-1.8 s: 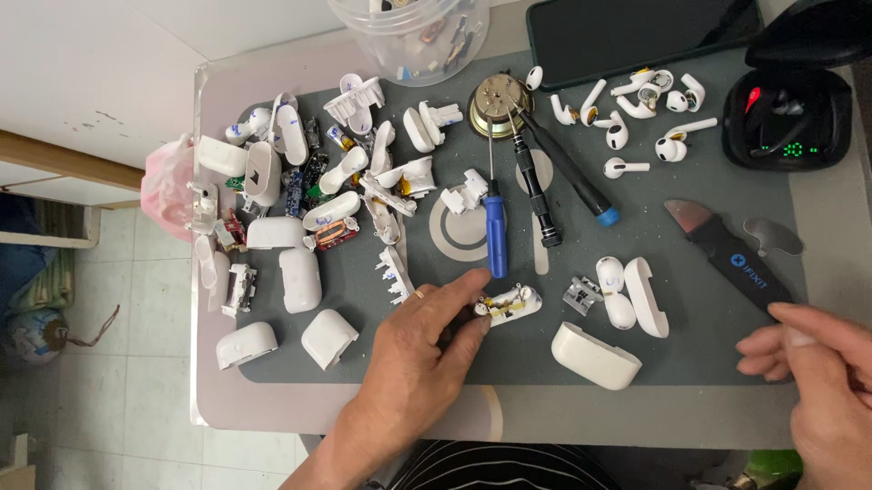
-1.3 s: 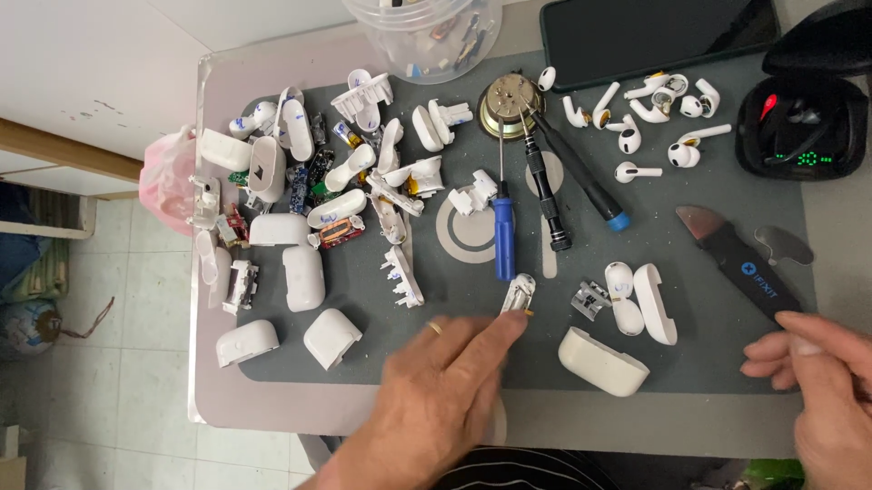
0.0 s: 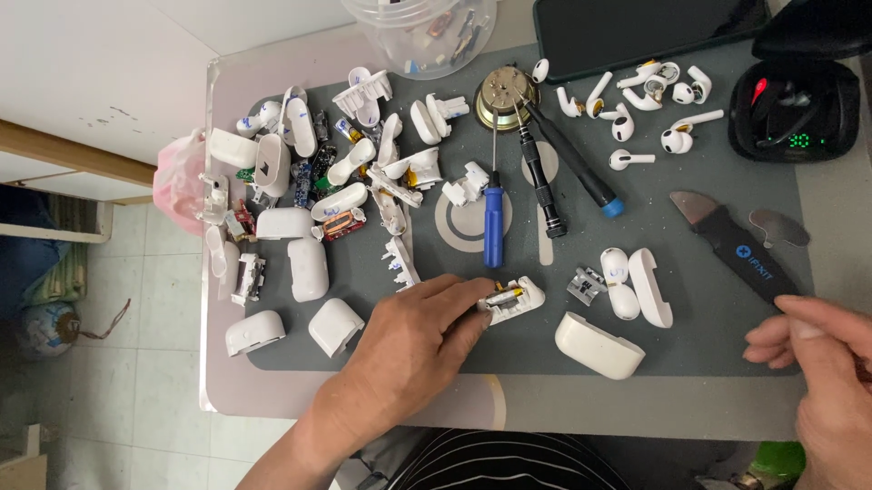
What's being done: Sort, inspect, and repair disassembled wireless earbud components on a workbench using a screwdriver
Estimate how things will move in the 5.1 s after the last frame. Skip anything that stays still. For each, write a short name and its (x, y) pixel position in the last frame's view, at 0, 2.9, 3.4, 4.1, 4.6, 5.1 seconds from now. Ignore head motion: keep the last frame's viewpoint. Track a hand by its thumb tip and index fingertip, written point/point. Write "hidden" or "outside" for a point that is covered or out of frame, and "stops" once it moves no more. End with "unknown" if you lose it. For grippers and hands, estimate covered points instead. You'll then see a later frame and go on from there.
small green circuit board: (323, 161) (323, 161) (335, 174) (377, 282) (439, 360) (441, 365)
left hand: (485, 315)/(494, 286) (284, 124)/(292, 134) (308, 169)/(312, 165) (366, 288)/(372, 288) (423, 397)/(434, 374) (442, 385)/(425, 342)

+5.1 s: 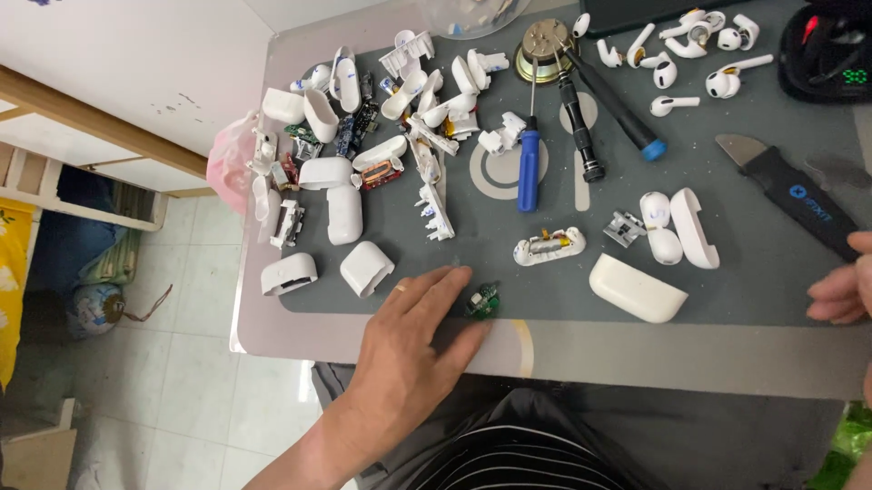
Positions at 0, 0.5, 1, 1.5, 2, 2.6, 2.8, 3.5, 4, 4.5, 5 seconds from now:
small green circuit board: (482, 299) (525, 306) (522, 297) (519, 288) (493, 292) (560, 244) (564, 242) (560, 237) (565, 230) stops
left hand: (482, 321)/(468, 273) (507, 317)/(521, 291) (560, 252)/(579, 236) (499, 277)/(510, 276) (481, 303)/(494, 281) (553, 259)/(566, 231) (558, 253)/(566, 229) (554, 253)/(554, 230) (558, 237)/(554, 238) (558, 231)/(554, 237) (561, 230)/(556, 239)

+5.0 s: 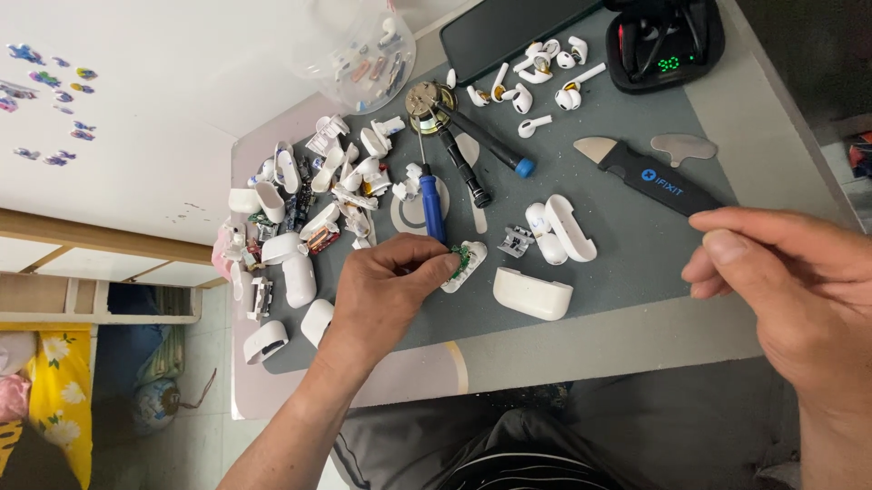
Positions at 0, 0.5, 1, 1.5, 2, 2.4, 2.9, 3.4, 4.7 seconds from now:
white oval charging case inner housing: (465, 267) (465, 266) (464, 267) (457, 285) (443, 284) (447, 273) (454, 283) (452, 283) (434, 267)
small green circuit board: (459, 259) (459, 257) (460, 258) (450, 286) (441, 285) (447, 273) (454, 285) (452, 285) (435, 269)
black precision screwdriver with silver rings: (461, 162) (461, 162) (461, 162) (461, 162) (461, 162) (461, 162) (461, 162) (461, 162) (461, 68)
left hand: (452, 260)/(453, 268) (452, 263)/(454, 266) (455, 264)/(453, 270) (442, 299)/(447, 278) (436, 301)/(423, 263) (444, 280)/(437, 261) (456, 292)/(444, 268) (456, 290)/(446, 268) (433, 276)/(425, 257)
right hand: (722, 233)/(700, 217) (721, 234)/(701, 215) (718, 235)/(698, 219) (715, 239)/(699, 215) (741, 390)/(712, 365) unknown

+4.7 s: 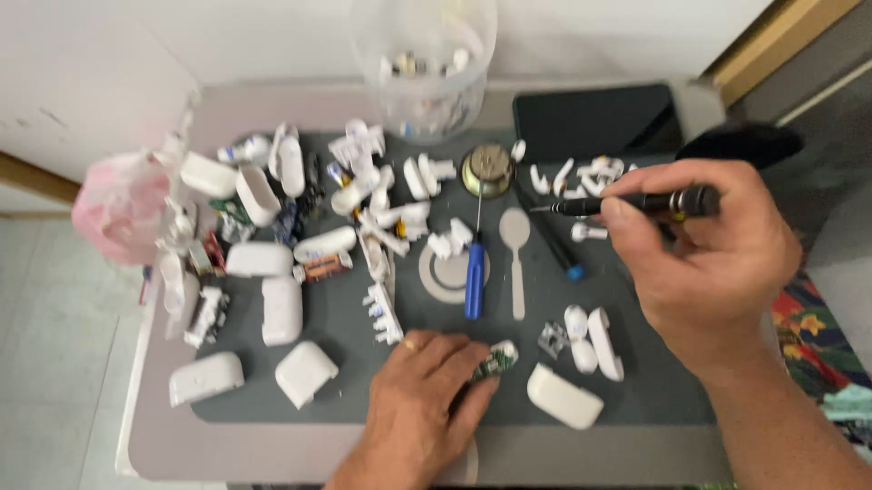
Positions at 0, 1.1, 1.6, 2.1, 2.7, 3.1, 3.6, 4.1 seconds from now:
black precision screwdriver with silver rings: (627, 206) (575, 165) (579, 163) (608, 193) (590, 341) (583, 346) (564, 357) (598, 370)
right hand: (610, 195)/(644, 183) (574, 157)/(591, 156) (579, 154)/(595, 157) (619, 175)/(650, 162) (585, 313)/(593, 314) (579, 324)/(586, 329) (582, 336)/(579, 355) (597, 376)/(598, 342)

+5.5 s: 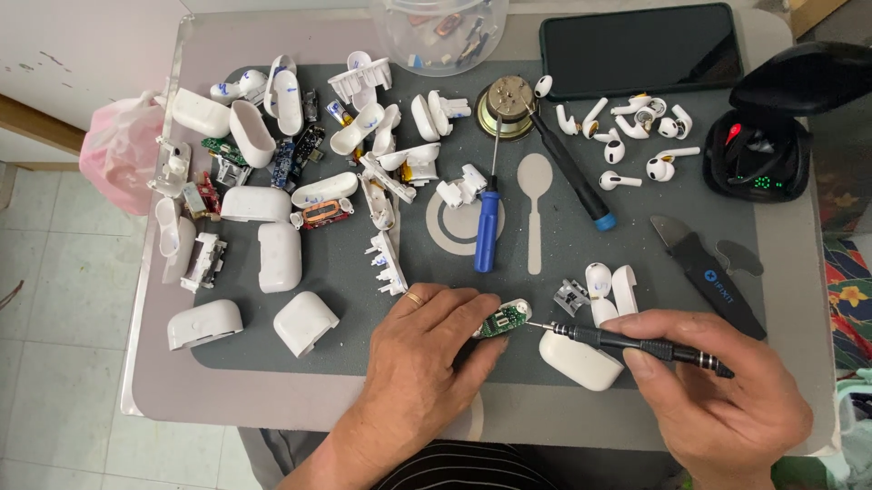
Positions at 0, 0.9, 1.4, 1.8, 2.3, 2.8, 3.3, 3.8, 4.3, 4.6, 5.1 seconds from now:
black precision screwdriver with silver rings: (629, 344) (632, 343) (634, 338) (617, 351) (586, 349) (587, 351) (586, 355) (586, 351) (587, 349) (585, 350) hidden
left hand: (503, 333)/(497, 300) (508, 332)/(500, 301) (508, 331)/(500, 299) (503, 327)/(496, 298) (499, 325)/(493, 301) (501, 326)/(493, 300) (500, 326)/(493, 301) (499, 328)/(493, 303) (500, 324)/(494, 302) (501, 327)/(494, 303) (485, 323)/(486, 304)
right hand: (627, 345)/(658, 312) (631, 342)/(661, 312) (637, 340)/(681, 307) (618, 356)/(648, 320) (588, 358)/(624, 331) (589, 361)/(624, 335) (587, 363)/(621, 334) (589, 348)/(608, 327) (589, 351)/(620, 325) (587, 352)/(621, 327) (471, 358)/(498, 345)

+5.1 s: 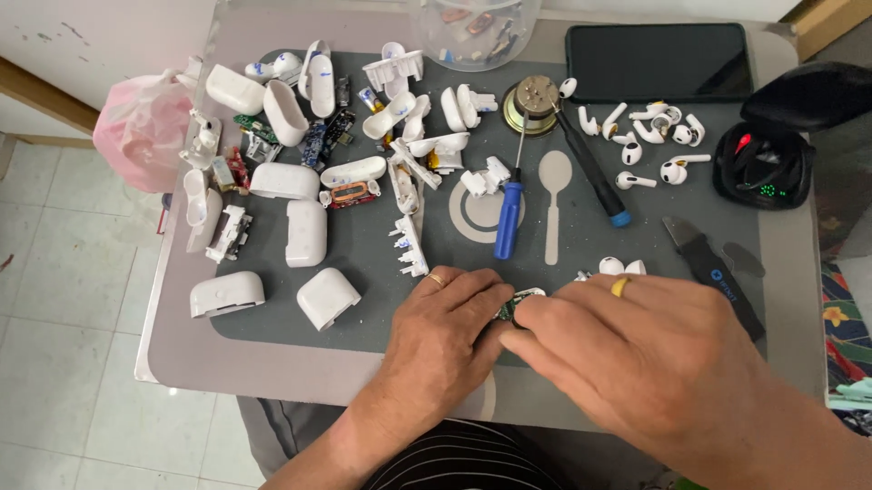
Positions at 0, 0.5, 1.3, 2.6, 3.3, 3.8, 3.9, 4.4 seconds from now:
white oval charging case inner housing: (522, 301) hidden hidden hidden hidden hidden hidden (486, 328)
left hand: (510, 306)/(512, 289) (505, 309)/(496, 310) (493, 319)/(476, 329) (496, 321)/(496, 323) (493, 327)/(488, 341) (499, 332)/(504, 339) (494, 331)/(498, 341) (500, 332)/(509, 324)
right hand: (505, 333)/(535, 320) (503, 315)/(476, 298) (495, 336)/(473, 339) (521, 329)/(458, 319) (495, 322)/(482, 334) (513, 327)/(464, 326) (497, 325)/(476, 334) (511, 324)/(489, 312)

